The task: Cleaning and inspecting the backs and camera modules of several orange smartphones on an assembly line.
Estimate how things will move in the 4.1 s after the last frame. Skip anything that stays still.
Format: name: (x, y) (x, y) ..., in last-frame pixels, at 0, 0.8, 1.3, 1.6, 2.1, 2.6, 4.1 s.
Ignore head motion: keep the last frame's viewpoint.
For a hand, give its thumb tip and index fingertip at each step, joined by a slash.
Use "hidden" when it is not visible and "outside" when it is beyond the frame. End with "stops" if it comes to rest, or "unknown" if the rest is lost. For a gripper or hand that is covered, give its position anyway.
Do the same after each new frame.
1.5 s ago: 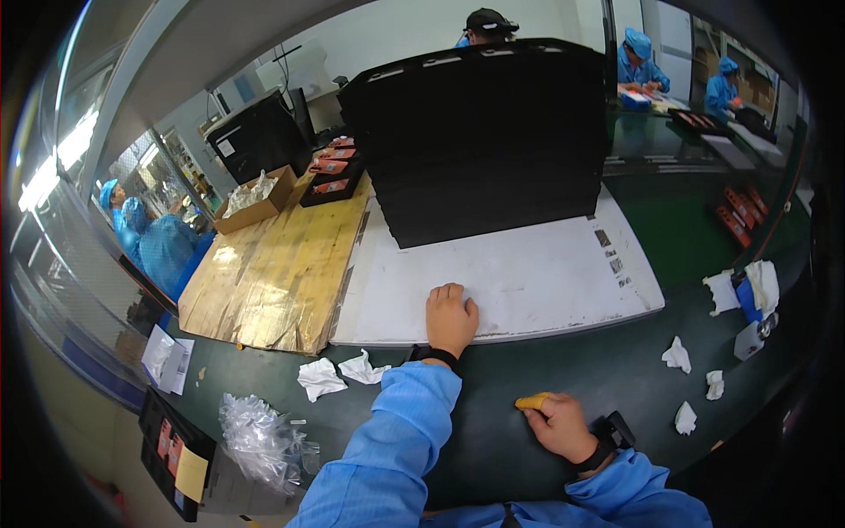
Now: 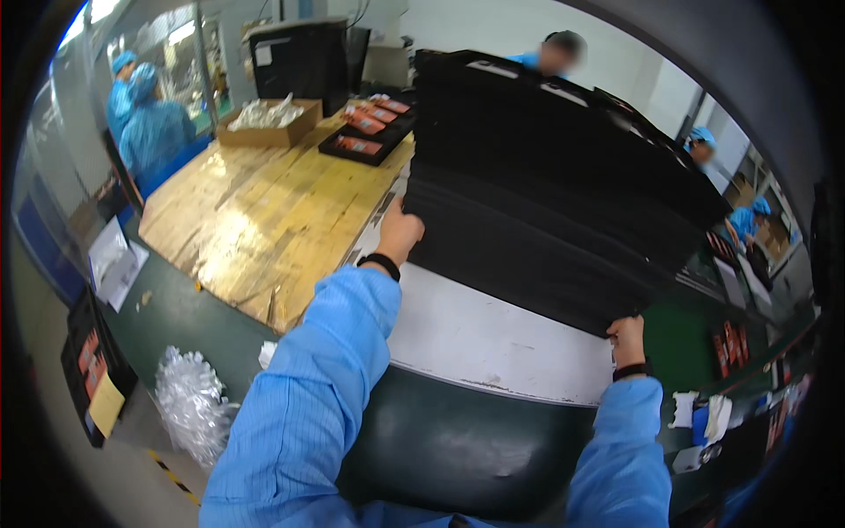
stack of black trays: (548, 205) (444, 205) (444, 194) (431, 324) stops
black phone tray: (568, 90) (470, 88) hidden hidden hidden (408, 88) (443, 471)
left hand: (417, 228)/(415, 205) (288, 235)/(290, 210) (367, 394)/(371, 361) (360, 406)/(352, 370) (341, 390)/(323, 352) (330, 392)/(307, 347) (469, 510)/(485, 478)
right hand: (612, 331)/(620, 318) (512, 336)/(534, 305) (528, 318)/(545, 300) (579, 262)/(587, 240) (576, 133)/(585, 98) (598, 220)/(614, 172) (525, 502)/(556, 477)

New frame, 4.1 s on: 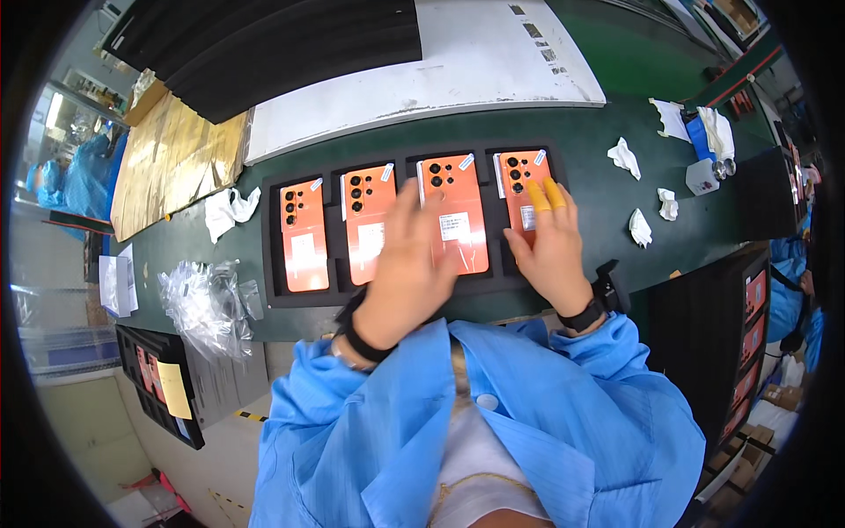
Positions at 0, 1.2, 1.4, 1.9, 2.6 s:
orange smartphone: (454, 213) (430, 208) (418, 204) (427, 208) (443, 208)
orange smartphone: (529, 202) (559, 195) (563, 193) (510, 175) (454, 209)
left hand: (446, 250)/(432, 196) (445, 228)/(414, 168) (422, 223)/(407, 200) (427, 219)/(415, 213) (457, 252)/(434, 196)
right hand: (517, 234)/(535, 191) (571, 224)/(579, 201) (582, 214)/(586, 196) (532, 203)/(537, 181) (468, 233)/(464, 214)

